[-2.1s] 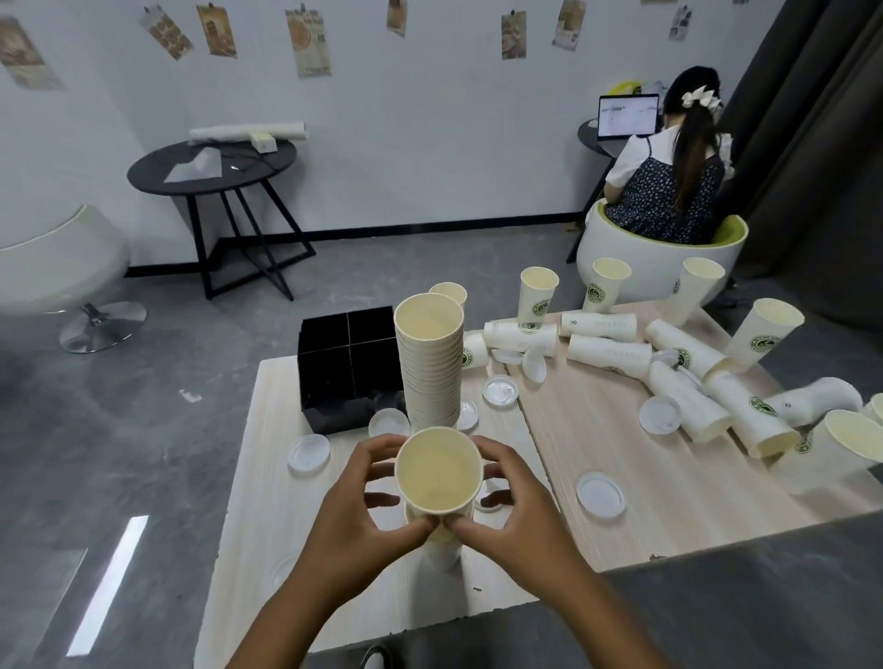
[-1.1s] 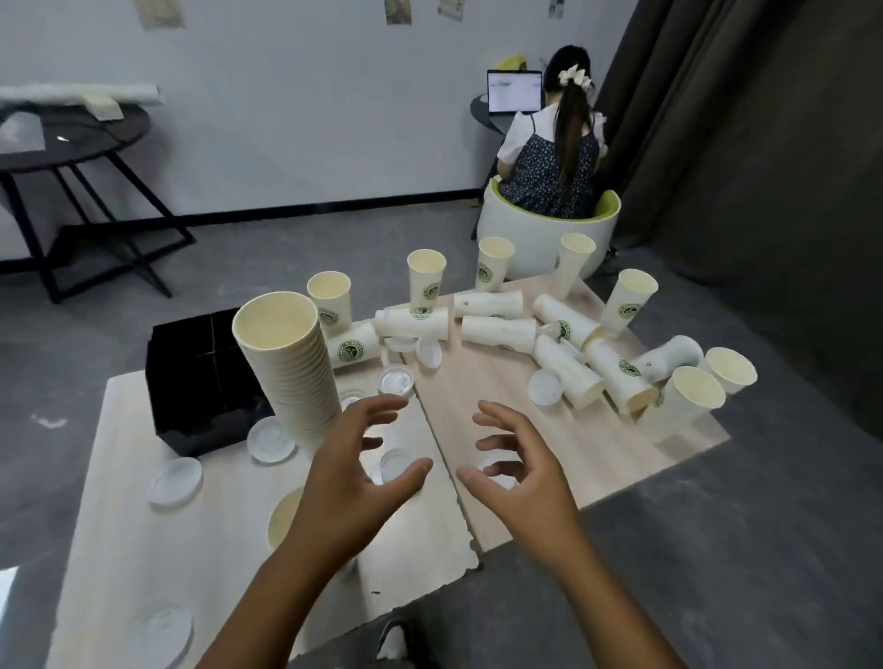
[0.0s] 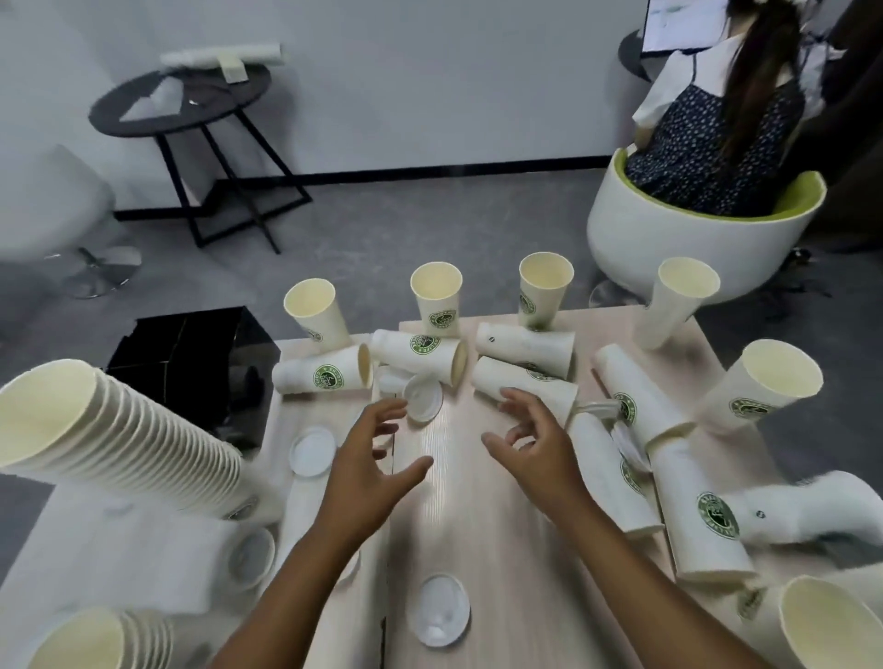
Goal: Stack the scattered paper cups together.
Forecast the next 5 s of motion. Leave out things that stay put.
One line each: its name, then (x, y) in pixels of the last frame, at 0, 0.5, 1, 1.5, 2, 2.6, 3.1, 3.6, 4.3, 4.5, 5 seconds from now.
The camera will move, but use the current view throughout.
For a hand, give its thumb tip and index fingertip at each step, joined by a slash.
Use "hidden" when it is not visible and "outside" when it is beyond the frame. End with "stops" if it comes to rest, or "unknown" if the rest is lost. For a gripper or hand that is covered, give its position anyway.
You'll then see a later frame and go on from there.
white paper cup with green logo: (419, 355) (419, 355) (432, 361) (427, 367) (451, 391) (431, 382) (232, 488) outside outside outside hidden
white paper cup with green logo: (524, 388) (524, 388) (524, 388) (524, 388) (536, 391) (522, 388) (382, 421) outside (2, 625) outside (93, 638)
left hand: (432, 461)/(408, 406) (421, 393)/(407, 351) (428, 396)/(421, 343) (430, 397)/(409, 342) (460, 428)/(432, 360) (449, 424)/(409, 340) (274, 566)/(128, 470) outside outside outside outside
right hand: (481, 439)/(497, 395) (436, 380)/(451, 352) (455, 373)/(455, 369) (481, 350)/(483, 339) (555, 429)/(570, 379) (535, 404)/(547, 348) (367, 482)/(356, 343) outside outside outside outside

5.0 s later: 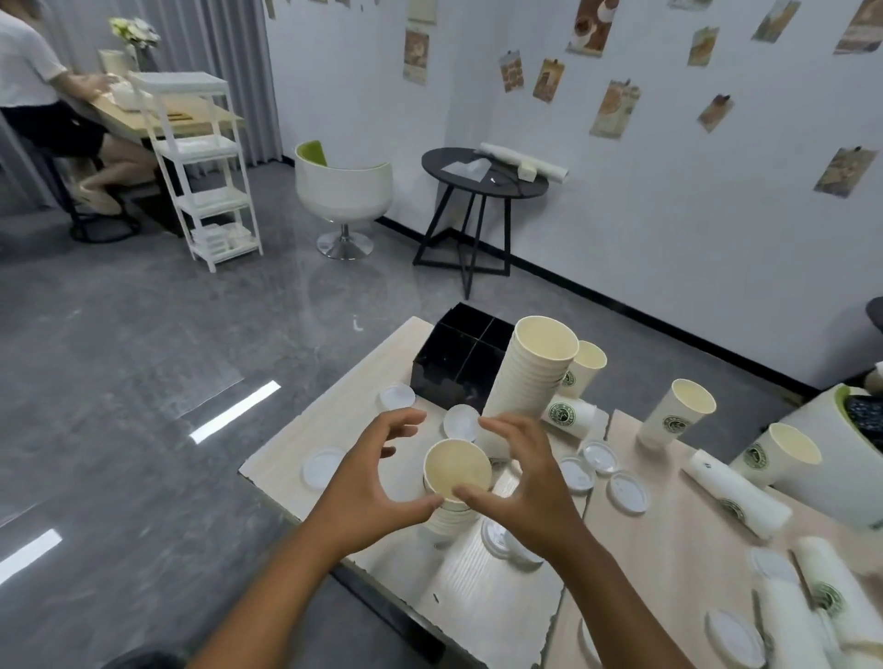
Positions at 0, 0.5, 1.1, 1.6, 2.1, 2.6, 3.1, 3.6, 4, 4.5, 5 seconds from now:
white paper cup with green logo: (570, 415) (570, 415) (570, 415) (570, 415) (566, 407) (553, 417) (568, 421) (653, 390) (703, 479) (480, 453) (486, 468)
white paper cup with green logo: (584, 368) (584, 368) (584, 368) (584, 368) (581, 365) (567, 366) (622, 364) (746, 343) (877, 455) (693, 453) (665, 403)
left hand: (446, 499)/(423, 415) (590, 481)/(577, 410) (633, 457)/(626, 404) (597, 415)/(583, 372) (579, 420)/(575, 384) (572, 436)/(579, 405) (597, 443)/(597, 402) (678, 424)/(655, 362) (740, 554)/(715, 437) (517, 492)/(458, 393) (514, 494)/(462, 404)
right hand: (453, 492)/(477, 422) (618, 514)/(645, 468) (676, 447)/(698, 410) (603, 388)/(628, 356) (574, 378)/(593, 352) (556, 384)/(570, 355) (605, 382)/(634, 352) (702, 371)/(781, 315) (806, 505)/outside (650, 482)/(752, 363) (625, 437)/(723, 324)

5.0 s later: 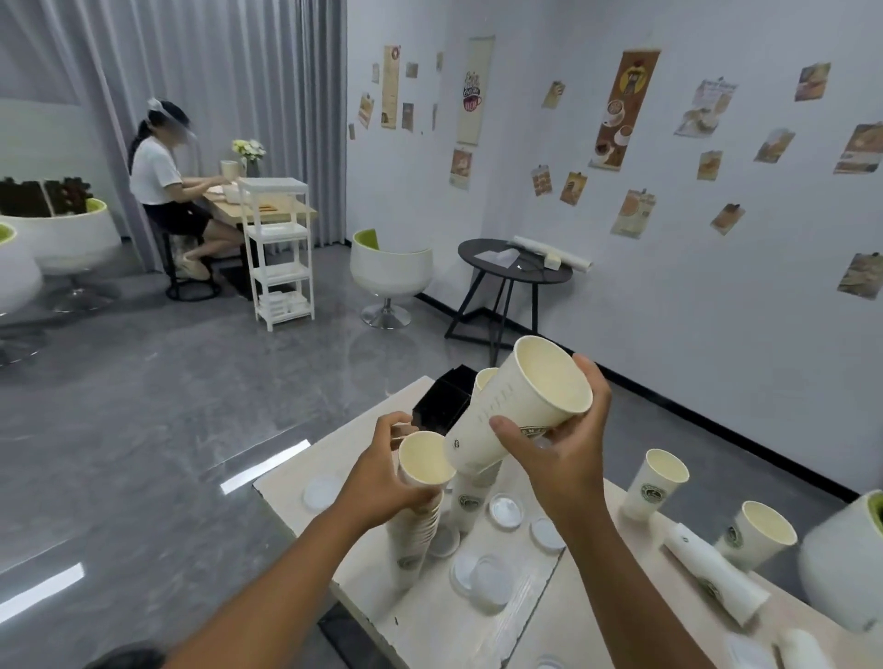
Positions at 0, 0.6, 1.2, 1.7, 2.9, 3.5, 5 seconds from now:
white paper cup with green logo: (424, 469) (402, 493) hidden hidden hidden hidden hidden
white paper cup with green logo: (515, 404) (427, 438) (415, 491) stops
left hand: (443, 492)/(413, 420) (416, 496)/(393, 423) (414, 502)/(395, 431) (529, 522)/(519, 453) outside outside outside
right hand: (491, 428)/(566, 359) (408, 478)/(458, 415) (403, 498)/(460, 441) (547, 557)/(600, 525) outside outside outside

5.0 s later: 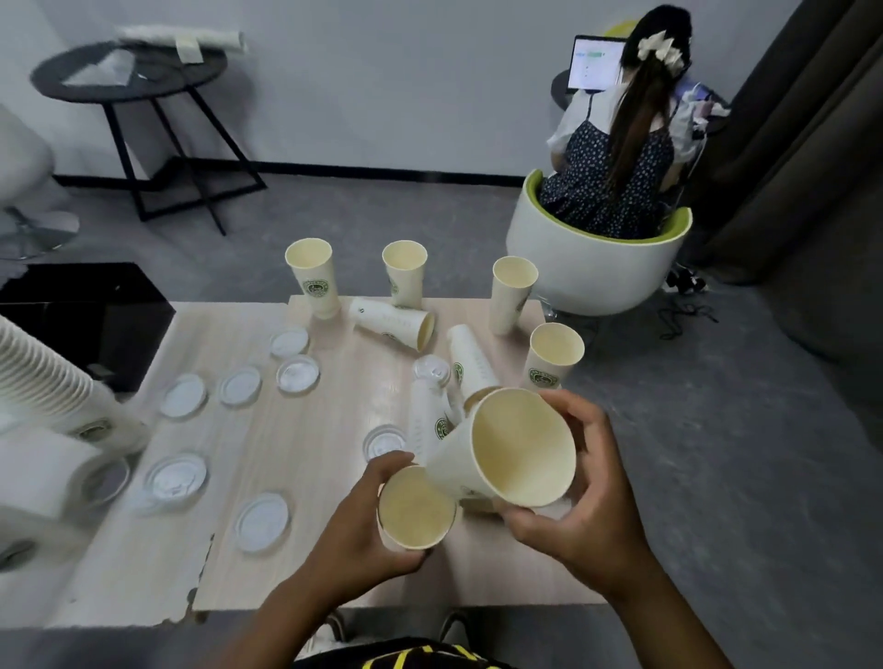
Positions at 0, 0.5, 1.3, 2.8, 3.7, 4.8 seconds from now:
white paper cup with green logo: (504, 450) (383, 505) (372, 537) (372, 537) (372, 537) hidden
white paper cup with green logo: (560, 457) (560, 457) (560, 457) (565, 457) (366, 474) (358, 531)
left hand: (434, 552)/(416, 460) (378, 560)/(358, 456) (394, 533)/(381, 431) (526, 459)/(532, 393) (307, 560)/(292, 439) (342, 573)/(342, 475)
right hand: (493, 507)/(537, 402) (353, 558)/(388, 459) (504, 502)/(537, 448) (599, 446)/(607, 434) (348, 534)/(370, 408) (345, 583)/(370, 483)

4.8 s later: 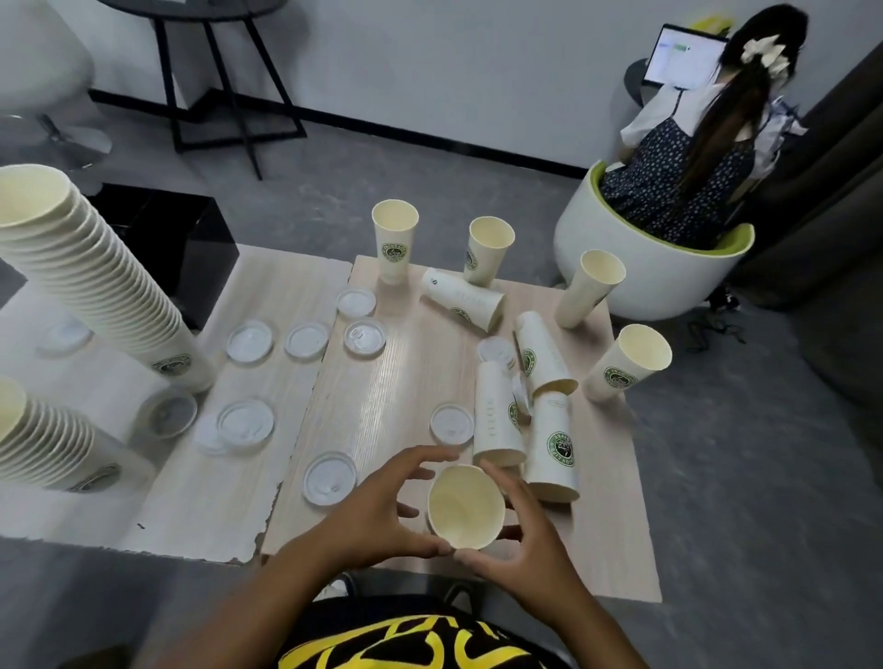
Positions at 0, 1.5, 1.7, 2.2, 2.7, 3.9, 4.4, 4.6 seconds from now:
white paper cup with green logo: (465, 508) outside outside outside outside hidden hidden hidden
white paper cup with green logo: (498, 411) (498, 411) (498, 411) (498, 411) (498, 411) (499, 434) (514, 412) (506, 404)
white paper cup with green logo: (552, 446) (552, 446) (552, 446) (552, 446) (552, 446) (563, 448) (625, 395) (566, 403)
left hand: (454, 546)/(455, 451) outside outside outside (265, 416)/(259, 344) (479, 472)/(530, 440) (518, 443)/(527, 379) (518, 441)/(520, 381)
right hand: (456, 556)/(483, 462) outside outside outside (338, 413)/(371, 363) (542, 483)/(594, 466) (641, 421)/(694, 364) (551, 418)/(586, 352)

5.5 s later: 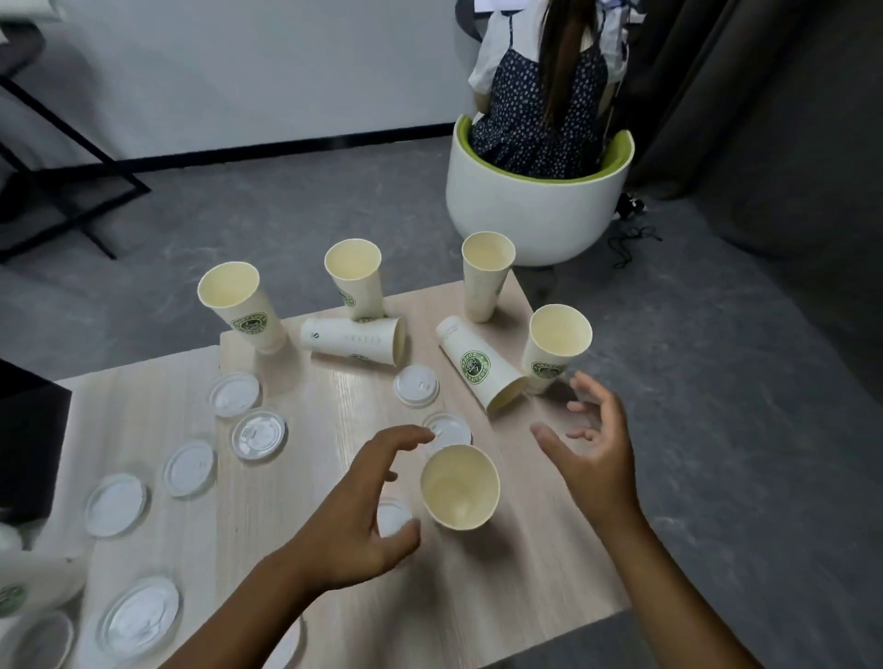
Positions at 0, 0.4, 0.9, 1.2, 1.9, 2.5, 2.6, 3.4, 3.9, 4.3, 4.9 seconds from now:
white paper cup with green logo: (480, 364) (480, 364) (480, 373) (500, 363) (268, 326) (408, 436) (429, 431) (451, 482) stops
white paper cup with green logo: (555, 348) (555, 348) (546, 334) (588, 302) (455, 473) (416, 631) (416, 631) hidden hidden hidden hidden
left hand: (422, 523)/(428, 434) (453, 405)/(474, 355) (486, 417)/(516, 365) (507, 395)/(524, 332) (283, 442)/(125, 270) (408, 556)/(319, 406) (428, 559)/(352, 407) (400, 432)/(370, 377) (398, 374)/(389, 317) (398, 365)/(400, 313) (404, 367)/(396, 315)
right hand: (536, 427)/(575, 377) (532, 361)/(588, 310) (528, 351)/(576, 310) (564, 317)/(619, 273) (434, 523)/(488, 400) (432, 552)/(525, 438) (423, 565)/(520, 437) (520, 453)/(546, 377) (498, 312)/(525, 253) (478, 276)/(508, 227) (478, 297)/(503, 240)

